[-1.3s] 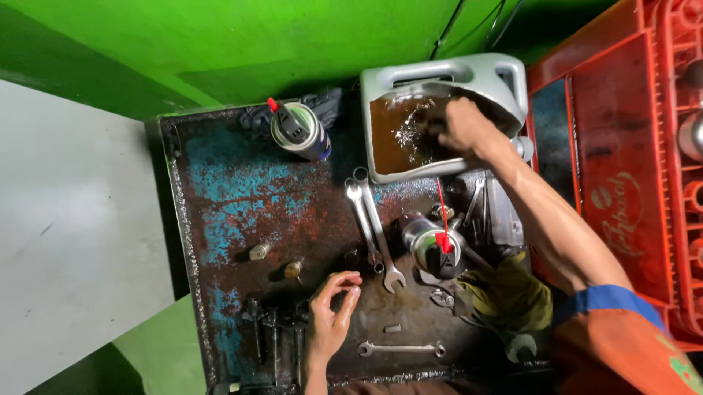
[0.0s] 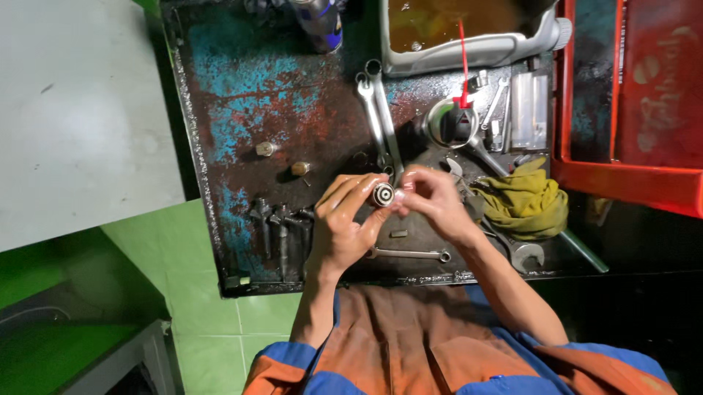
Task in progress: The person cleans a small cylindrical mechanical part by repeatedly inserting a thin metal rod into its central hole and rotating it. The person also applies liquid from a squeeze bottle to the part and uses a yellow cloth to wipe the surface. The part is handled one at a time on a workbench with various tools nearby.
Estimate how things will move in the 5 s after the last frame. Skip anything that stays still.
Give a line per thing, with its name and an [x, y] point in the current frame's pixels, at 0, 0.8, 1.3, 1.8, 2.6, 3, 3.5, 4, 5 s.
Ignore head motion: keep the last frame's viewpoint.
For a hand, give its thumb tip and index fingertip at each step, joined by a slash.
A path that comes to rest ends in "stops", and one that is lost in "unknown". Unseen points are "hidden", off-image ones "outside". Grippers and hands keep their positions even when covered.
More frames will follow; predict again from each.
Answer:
small cylindrical metal part: [382, 194] [377, 120] [384, 122] [386, 126] [387, 155] [396, 162] [416, 182] stops
spray can with black nozzle and red straw: [448, 125] [433, 205] [423, 208] [424, 205] [462, 91] stops
left hand: [400, 201]/[385, 177] [386, 125]/[377, 104] [390, 129]/[383, 106] [392, 132]/[387, 111] [402, 161]/[389, 140] [417, 173]/[405, 151] [438, 188]/[421, 167] [415, 162]/[408, 163] [406, 162]/[405, 187]
right hand: [400, 193]/[404, 191] [406, 231]/[424, 175] [405, 229]/[418, 180] [406, 227]/[420, 177] [433, 95]/[474, 55] [476, 131]/[496, 120] [421, 156]/[392, 179] [412, 150]/[399, 177] [423, 164]/[423, 201]

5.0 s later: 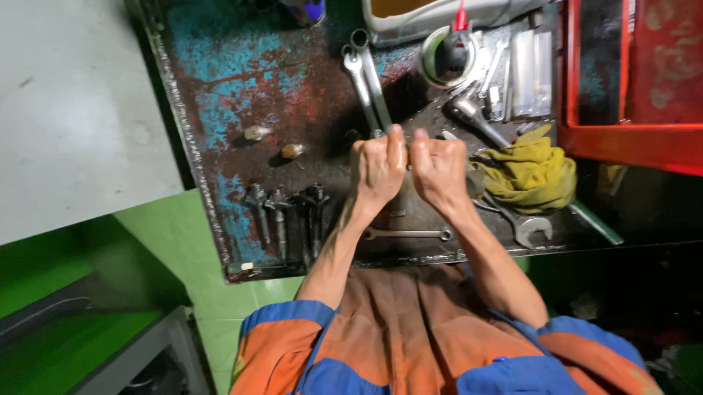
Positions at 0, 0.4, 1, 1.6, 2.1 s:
left hand: [395, 134]/[397, 161] [409, 135]/[409, 135] [403, 137]/[400, 168] [395, 145]/[392, 163] [397, 144]/[391, 176]
right hand: [415, 136]/[418, 176] [416, 129]/[417, 168] [415, 148]/[425, 185] [403, 144]/[415, 178] [408, 152]/[424, 188]

